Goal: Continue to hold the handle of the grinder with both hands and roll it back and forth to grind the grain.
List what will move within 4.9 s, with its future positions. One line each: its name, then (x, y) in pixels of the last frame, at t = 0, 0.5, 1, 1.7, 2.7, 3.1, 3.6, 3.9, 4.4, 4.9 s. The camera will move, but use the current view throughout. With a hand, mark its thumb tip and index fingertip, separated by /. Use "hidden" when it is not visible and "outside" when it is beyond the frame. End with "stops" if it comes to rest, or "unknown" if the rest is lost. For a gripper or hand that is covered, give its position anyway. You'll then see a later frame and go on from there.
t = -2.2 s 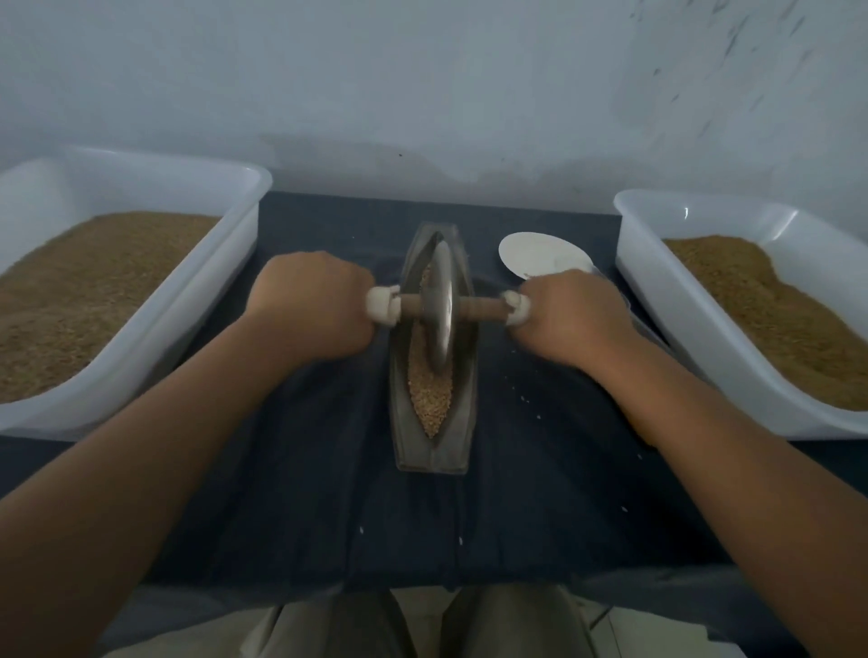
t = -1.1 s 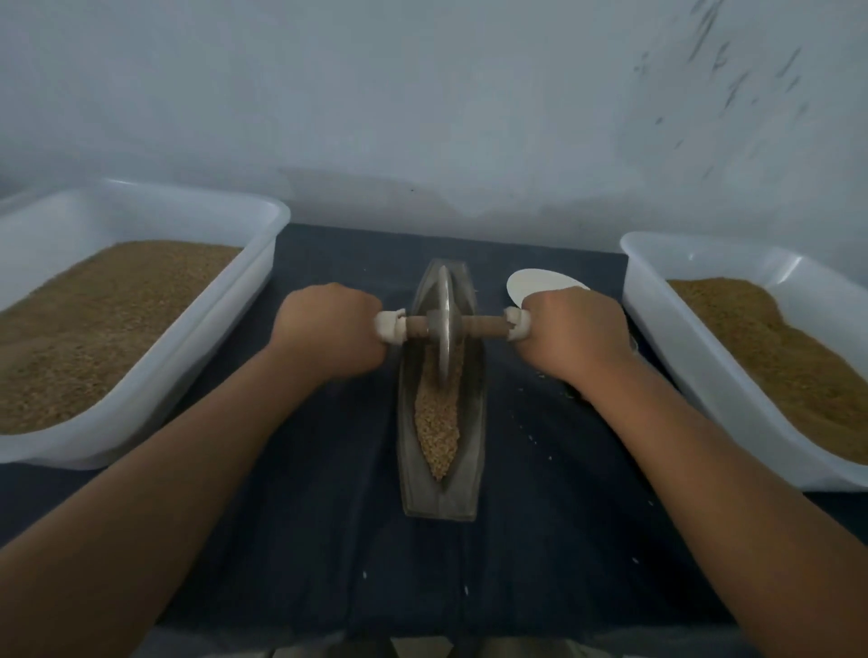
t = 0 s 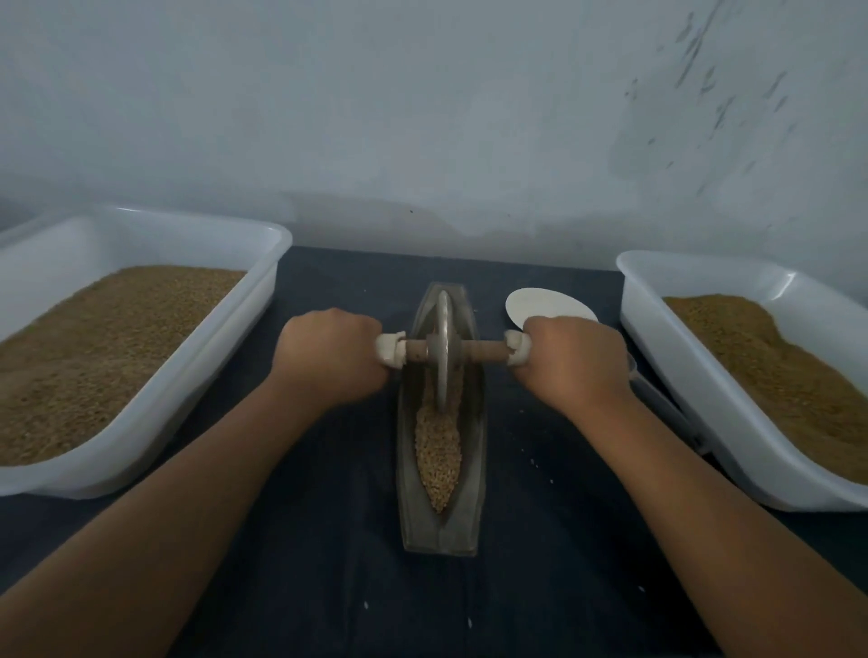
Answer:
metal grinding wheel with wrapped handles: (443, 350) (448, 364) (455, 391) (454, 348) (452, 403) (446, 345) (451, 328) (441, 401) (446, 394) (446, 379)
left hand: (383, 357)/(358, 358) (381, 366)/(354, 366) (375, 389)/(348, 388) (389, 356)/(363, 353) (366, 403)/(339, 403) (388, 349)/(364, 355) (397, 331)/(371, 334) (355, 414)/(332, 409) (362, 404)/(340, 400) (371, 381)/(349, 380)
right hand: (511, 337)/(544, 357) (513, 358)/(546, 372) (525, 404)/(551, 412) (512, 341)/(539, 359) (528, 403)/(561, 422) (513, 333)/(543, 346) (514, 324)/(538, 334) (527, 404)/(557, 412) (535, 401)/(562, 410) (522, 382)/(552, 396)

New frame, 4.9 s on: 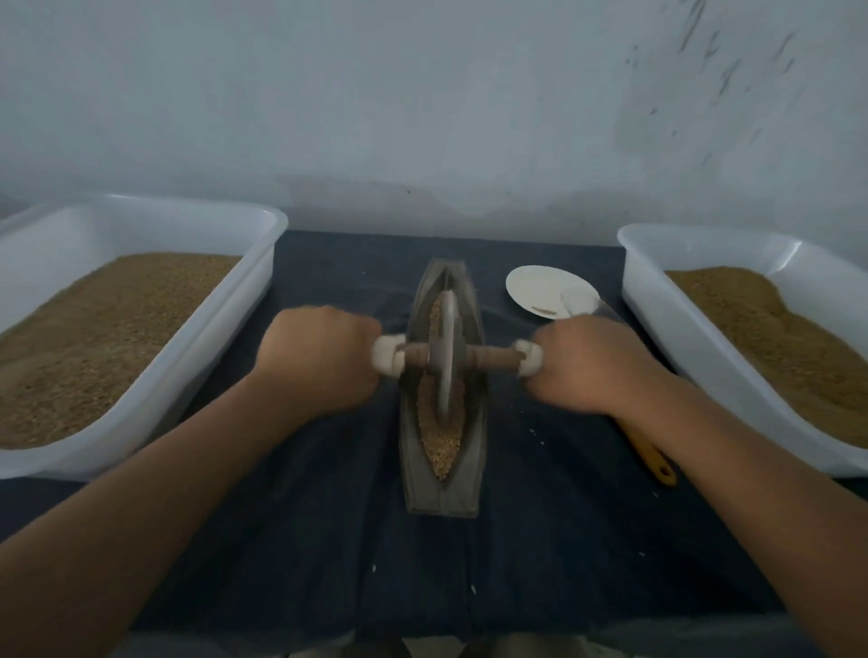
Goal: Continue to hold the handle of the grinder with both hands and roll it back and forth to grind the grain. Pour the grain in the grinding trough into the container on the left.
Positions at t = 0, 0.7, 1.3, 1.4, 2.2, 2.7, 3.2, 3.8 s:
metal grinding wheel with wrapped handles: (446, 357) (448, 370) (445, 368) (443, 338) (451, 321) (447, 360) (428, 336) (292, 313)
orange-handled brush: (637, 440) (637, 440) (637, 440) (637, 440) hidden hidden hidden (603, 401)
left hand: (372, 362)/(349, 360) (364, 380)/(346, 373) (361, 381)/(341, 376) (378, 341)/(354, 345) (389, 322)/(369, 322) (378, 360)/(350, 367) (376, 345)/(343, 377) (292, 363)/(281, 398)
right hand: (523, 358)/(553, 371) (531, 393)/(546, 392) (531, 379)/(553, 381) (508, 328)/(541, 340) (511, 313)/(538, 332) (530, 362)/(561, 365) (473, 349)/(465, 279) (571, 396)/(570, 401)

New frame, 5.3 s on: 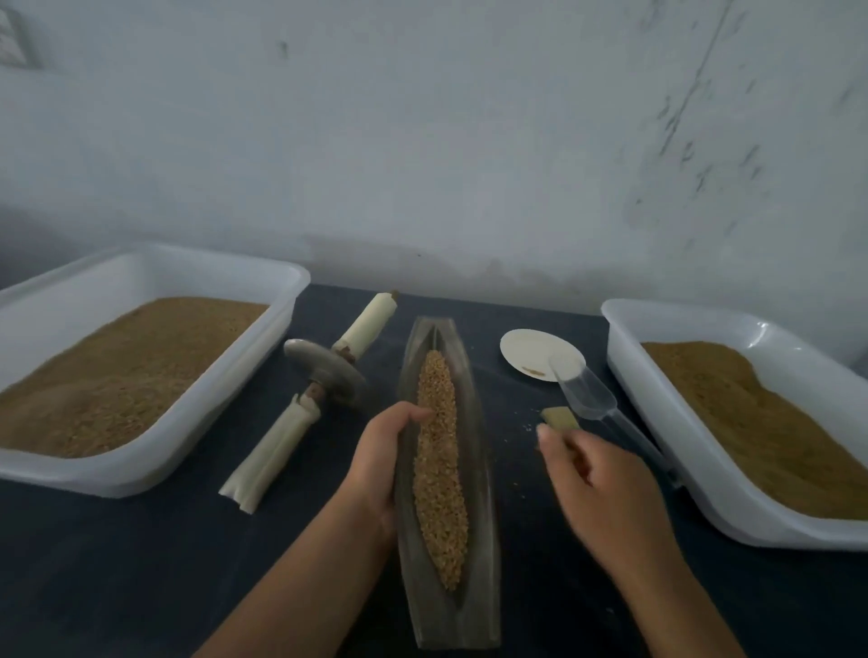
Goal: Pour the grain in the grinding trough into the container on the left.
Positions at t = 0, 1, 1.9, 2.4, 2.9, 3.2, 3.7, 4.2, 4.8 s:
boat-shaped metal grinding trough: (445, 468) (6, 250) outside outside outside (7, 155) (29, 147) (18, 141) (29, 135)
orange-handled brush: (575, 449) (360, 291) (92, 193) (79, 180) (124, 269) (115, 235) (155, 314) (155, 290) (148, 321)
left hand: (438, 413)/(449, 420) (4, 239)/(30, 227) outside/(28, 198) outside outside/(7, 131) (18, 132)/(29, 125) (35, 125)/(39, 105) (15, 114)/(20, 91) (30, 128)/(28, 90)
right hand: (538, 430)/(541, 459) (382, 316)/(359, 299) (127, 190)/(117, 195) (120, 184)/(100, 183) (164, 264)/(135, 257) (157, 244)/(126, 228) (200, 311)/(156, 299) (199, 279)/(161, 264) (197, 316)/(148, 297)

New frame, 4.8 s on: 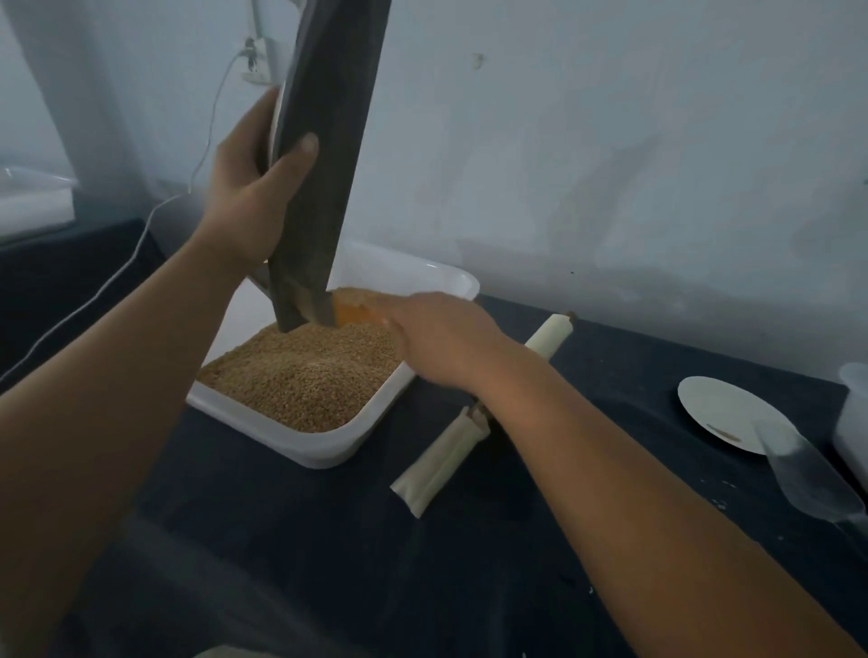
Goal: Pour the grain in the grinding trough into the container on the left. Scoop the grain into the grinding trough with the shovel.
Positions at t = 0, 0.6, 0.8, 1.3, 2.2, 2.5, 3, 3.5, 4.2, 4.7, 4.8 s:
boat-shaped metal grinding trough: (327, 147) (328, 150) (333, 154) (608, 432) (644, 507) (641, 508) (655, 509) stops
orange-handled brush: (353, 313) (431, 271) (494, 243) (761, 327) (757, 447) (754, 450) (781, 521) (782, 541) stops
clear plastic scoop: (823, 488) (823, 488) (823, 488) (823, 488) (823, 488) (823, 488) (823, 488) (811, 482) outside outside outside
left hand: (316, 139)/(317, 106) (322, 131)/(311, 111) (303, 84)/(322, 107) (598, 318)/(645, 364) (616, 432)/(595, 464) (612, 435)/(591, 462) (627, 442)/(584, 491) (561, 437)/(554, 450) (538, 420)/(516, 436) unknown
right hand: (397, 317)/(359, 293) (455, 289)/(436, 276) (508, 275)/(487, 280) (727, 366)/(697, 394) (678, 503)/(695, 507) (683, 496)/(689, 505) (749, 539)/(789, 574) (861, 550)/(863, 535) outside unknown

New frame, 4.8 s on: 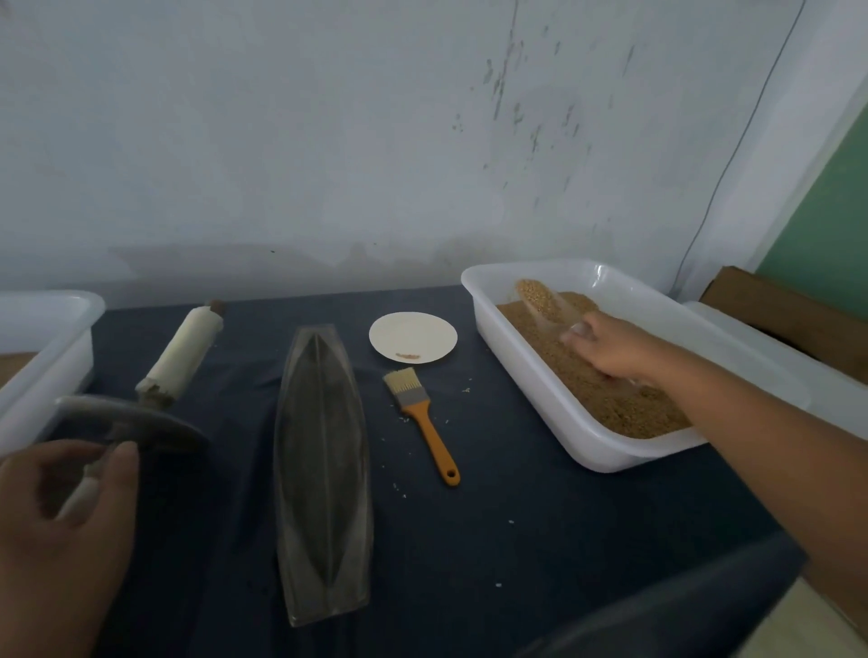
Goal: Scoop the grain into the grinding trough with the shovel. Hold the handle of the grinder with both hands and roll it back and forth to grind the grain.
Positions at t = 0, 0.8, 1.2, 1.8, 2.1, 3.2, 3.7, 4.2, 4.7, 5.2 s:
metal grinding wheel with wrapped handles: (134, 422) (135, 423) (131, 423) (132, 422) (134, 424) (164, 403) (257, 452) (340, 452) (334, 440) (331, 458)
clear plastic scoop: (556, 315) (440, 373) (359, 384) (365, 457) (359, 404) (587, 376) stops
right hand: (560, 336)/(573, 338) (465, 383)/(479, 393) (379, 388)/(411, 392) (425, 416)/(433, 437) (403, 420)/(426, 411) (331, 395)/(310, 289) (363, 451)/(367, 427) (415, 458)/(410, 436) (396, 437)/(417, 431) (426, 452)/(445, 446)

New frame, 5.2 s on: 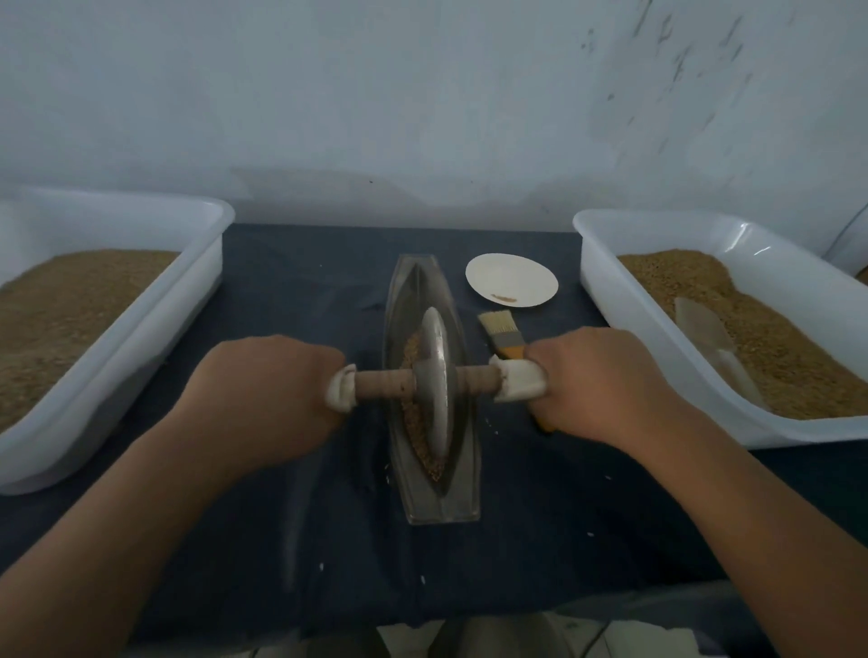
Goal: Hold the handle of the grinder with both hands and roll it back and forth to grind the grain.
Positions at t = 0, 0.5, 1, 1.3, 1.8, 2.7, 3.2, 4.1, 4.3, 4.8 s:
metal grinding wheel with wrapped handles: (435, 381) (433, 352) (427, 313) (439, 395) (425, 348) (433, 372) (437, 386) (424, 378) (426, 329) (425, 374)
left hand: (345, 385)/(311, 392) (356, 360)/(334, 365) (360, 318)/(342, 326) (354, 386)/(319, 400) (353, 351)/(332, 364) (347, 364)/(317, 384) (347, 375)/(312, 391) (336, 408)/(335, 397) (356, 347)/(350, 341) (343, 387)/(323, 394)
right hand: (528, 393)/(549, 390) (501, 362)/(519, 361) (496, 332)/(511, 327) (517, 408)/(538, 404) (501, 357)/(517, 355) (500, 384)/(513, 377) (518, 401)/(528, 397) (499, 382)/(525, 376) (496, 335)/(515, 342) (491, 369)/(517, 370)

